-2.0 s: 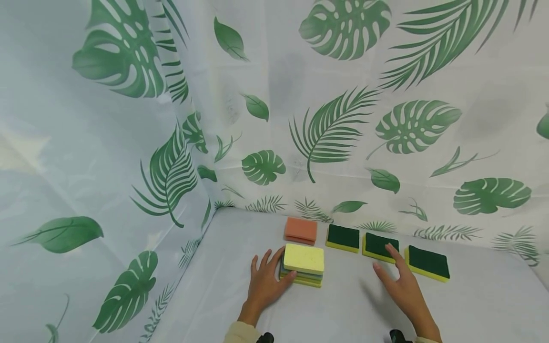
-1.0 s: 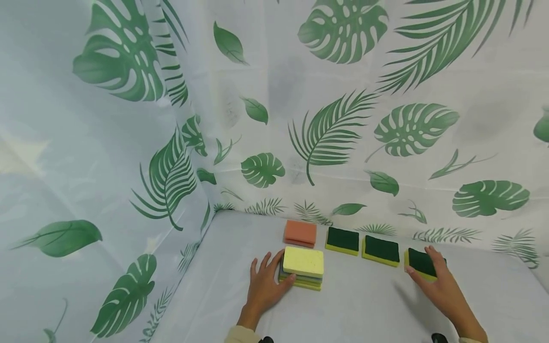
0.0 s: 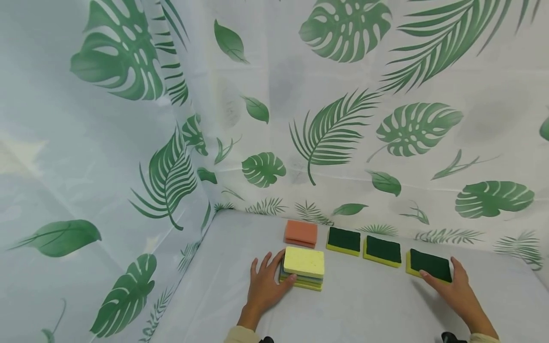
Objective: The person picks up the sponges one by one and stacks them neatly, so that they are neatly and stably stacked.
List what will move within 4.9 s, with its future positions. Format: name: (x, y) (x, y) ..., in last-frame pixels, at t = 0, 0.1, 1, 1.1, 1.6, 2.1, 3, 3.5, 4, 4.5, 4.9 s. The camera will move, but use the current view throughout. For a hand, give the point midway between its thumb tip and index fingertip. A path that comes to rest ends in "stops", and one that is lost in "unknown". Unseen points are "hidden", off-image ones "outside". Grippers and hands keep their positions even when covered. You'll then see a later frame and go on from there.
green and yellow sponge: (429, 266) (429, 266) (428, 264) (428, 263) (429, 263) (428, 263) (432, 264) (426, 262) (403, 255) (372, 254) (343, 251)
right hand: (448, 264) (448, 265) (448, 267) (448, 267) (447, 267) (445, 267) (450, 270) (443, 265) (420, 255) (388, 255) (359, 253)

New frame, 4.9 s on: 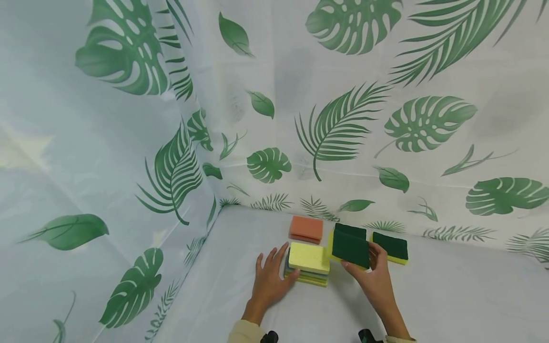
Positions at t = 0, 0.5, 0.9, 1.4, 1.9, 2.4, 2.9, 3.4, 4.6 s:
green and yellow sponge: (349, 248) (325, 252) (311, 252) stops
right hand: (365, 250) (340, 250) (327, 251) (326, 251) (325, 250) (334, 248) (364, 240) (388, 240) (414, 246)

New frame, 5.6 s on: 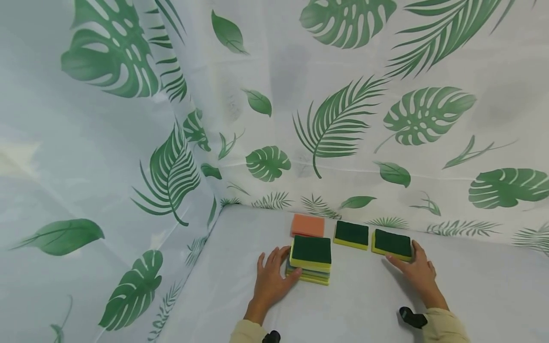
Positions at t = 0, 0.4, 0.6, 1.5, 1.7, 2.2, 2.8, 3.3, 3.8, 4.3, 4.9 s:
green and yellow sponge: (392, 245) (393, 244) (389, 243) (389, 244) (391, 243) (396, 242) (407, 241) (398, 241) (382, 236) (362, 232) (337, 237)
right hand: (411, 247) (408, 245) (407, 245) (409, 247) (411, 248) (415, 247) (424, 246) (416, 246) (399, 240) (379, 236) (355, 238)

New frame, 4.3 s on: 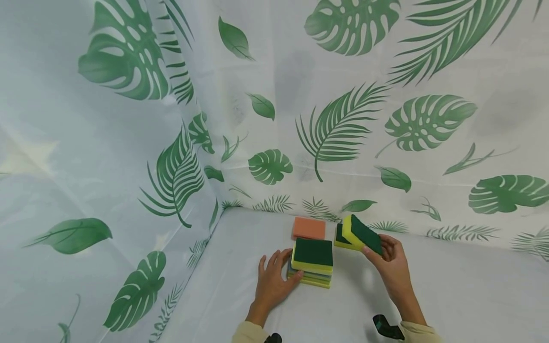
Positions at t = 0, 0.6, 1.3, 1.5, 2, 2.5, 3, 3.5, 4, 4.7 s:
green and yellow sponge: (363, 235) (338, 240) (321, 244) (320, 244) (318, 245) stops
right hand: (380, 240) (356, 241) (339, 244) (338, 243) (336, 244) (334, 245) (333, 245) (334, 243) (348, 234) (364, 226)

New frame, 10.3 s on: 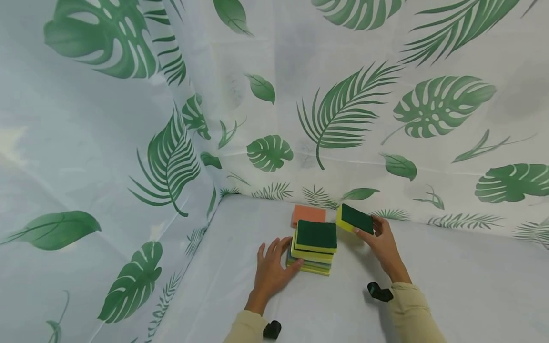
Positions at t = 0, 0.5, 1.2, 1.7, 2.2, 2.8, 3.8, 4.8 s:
green and yellow sponge: (356, 220) (353, 214) (344, 211) (327, 223) (321, 227) stops
right hand: (373, 221) (371, 214) (362, 212) (345, 222) (339, 227) (337, 227) (335, 226) (365, 207)

